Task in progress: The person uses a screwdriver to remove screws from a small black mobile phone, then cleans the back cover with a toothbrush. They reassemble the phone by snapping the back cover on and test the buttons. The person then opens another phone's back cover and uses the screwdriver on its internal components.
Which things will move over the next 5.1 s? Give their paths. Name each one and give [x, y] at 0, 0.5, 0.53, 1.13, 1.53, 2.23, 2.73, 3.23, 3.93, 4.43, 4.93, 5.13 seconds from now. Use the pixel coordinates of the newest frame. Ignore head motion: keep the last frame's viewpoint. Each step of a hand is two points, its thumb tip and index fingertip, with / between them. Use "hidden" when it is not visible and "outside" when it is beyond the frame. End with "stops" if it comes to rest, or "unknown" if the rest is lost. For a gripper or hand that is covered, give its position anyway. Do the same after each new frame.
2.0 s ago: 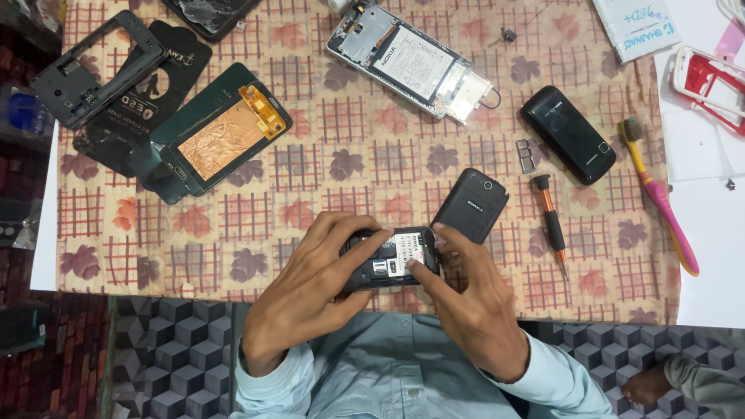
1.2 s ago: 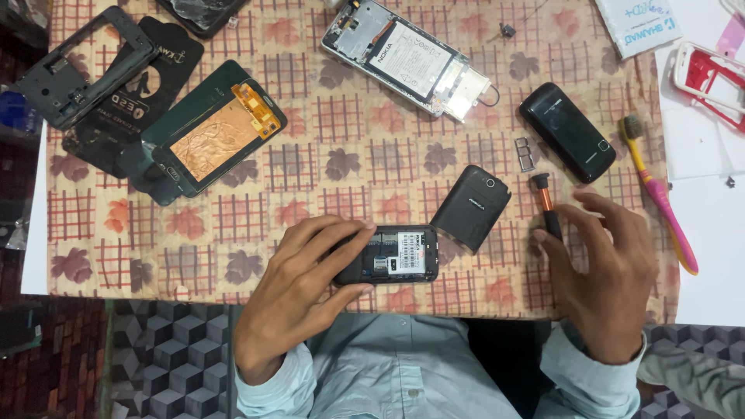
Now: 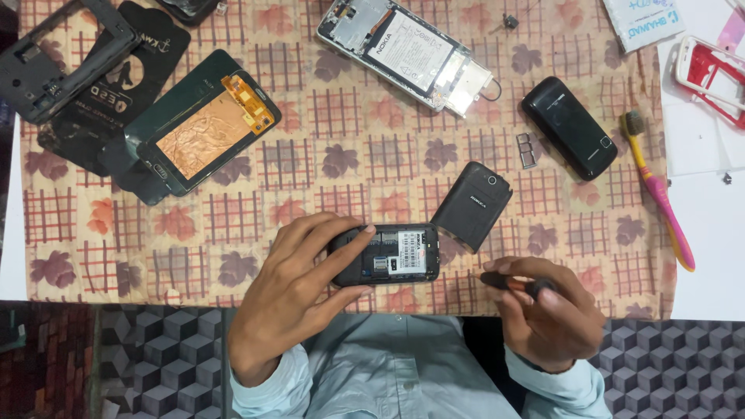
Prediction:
black and orange screwdriver: [512, 283] [490, 286] [488, 285] [486, 288] [483, 293] [470, 292] [476, 283] [473, 282] [468, 301] [448, 309] [454, 308] [453, 305]
right hand: [497, 287]/[544, 276] [476, 288]/[532, 285] [477, 285]/[532, 283] [469, 286]/[525, 291] [462, 289]/[511, 290] [460, 289]/[494, 282] [455, 285]/[503, 287] [464, 275]/[506, 280] [431, 288]/[467, 286] [428, 298]/[456, 321] [437, 306]/[468, 308] [427, 305]/[446, 290]

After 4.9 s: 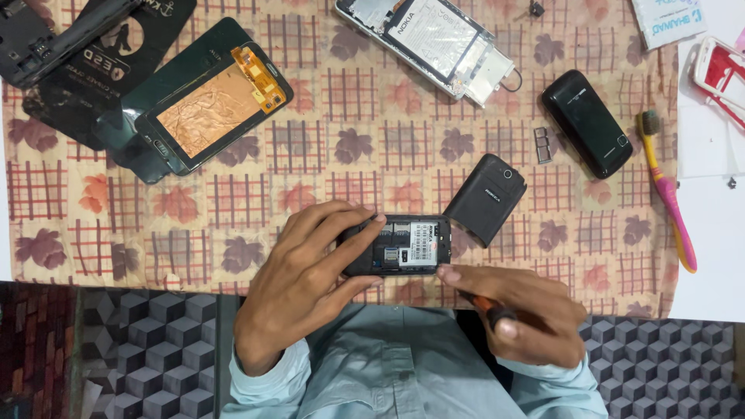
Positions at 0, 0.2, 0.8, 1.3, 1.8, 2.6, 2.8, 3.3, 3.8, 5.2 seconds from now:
black and orange screwdriver: [481, 303] [485, 302] [482, 299] [483, 297] [489, 283] [488, 289] [483, 297] [514, 285] [504, 284] [485, 293]
right hand: [455, 297]/[500, 304] [448, 298]/[482, 287] [445, 289]/[501, 312] [461, 298]/[498, 299] [465, 299]/[517, 288] [453, 297]/[525, 306] [456, 292]/[510, 303] [564, 289]/[508, 269] [559, 292]/[498, 271] [462, 292]/[504, 288]

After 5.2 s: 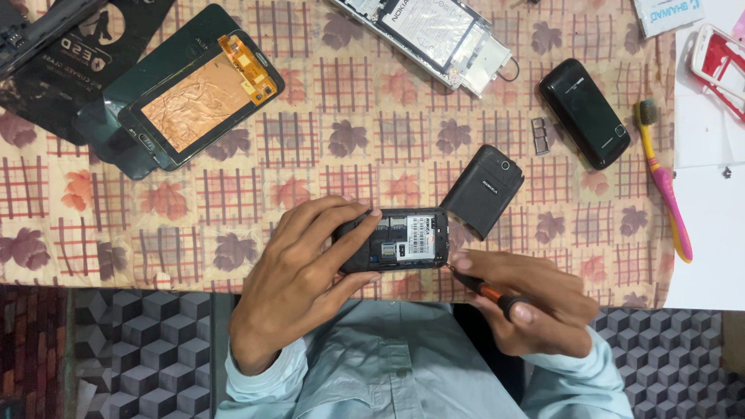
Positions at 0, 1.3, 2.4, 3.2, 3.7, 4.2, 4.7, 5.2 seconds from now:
black and orange screwdriver: [483, 289] [476, 286] [490, 297] [483, 285] [477, 286] [491, 278] [553, 259] [526, 227]
left hand: [369, 283]/[371, 215] [368, 284]/[371, 216] [370, 284]/[371, 216] [369, 284]/[372, 217] [369, 285]/[369, 217] [370, 285]/[370, 219] [399, 296]/[374, 216] [422, 302]/[379, 217]
right hand: [458, 288]/[503, 283] [440, 282]/[507, 285] [467, 280]/[493, 276] [457, 283]/[515, 293] [452, 281]/[512, 290] [466, 280]/[526, 276] [515, 256]/[620, 259] [503, 249]/[576, 210]

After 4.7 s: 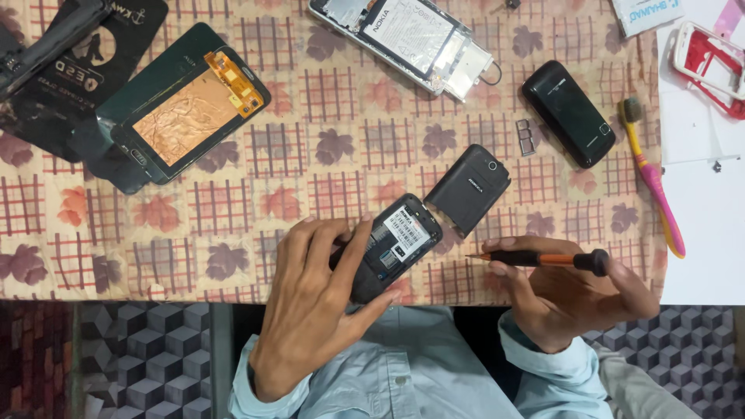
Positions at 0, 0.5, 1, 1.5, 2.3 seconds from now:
black and orange screwdriver: [539, 258] [510, 228] [501, 211] [490, 210] [462, 247]
left hand: [390, 299]/[363, 221] [413, 304]/[368, 222] [421, 304]/[368, 227] [417, 299]/[369, 226] [417, 295]/[369, 230]
right hand: [503, 257]/[602, 257] [489, 250]/[556, 211] [484, 227]/[552, 179] [461, 230]/[529, 182] [482, 260]/[442, 236]

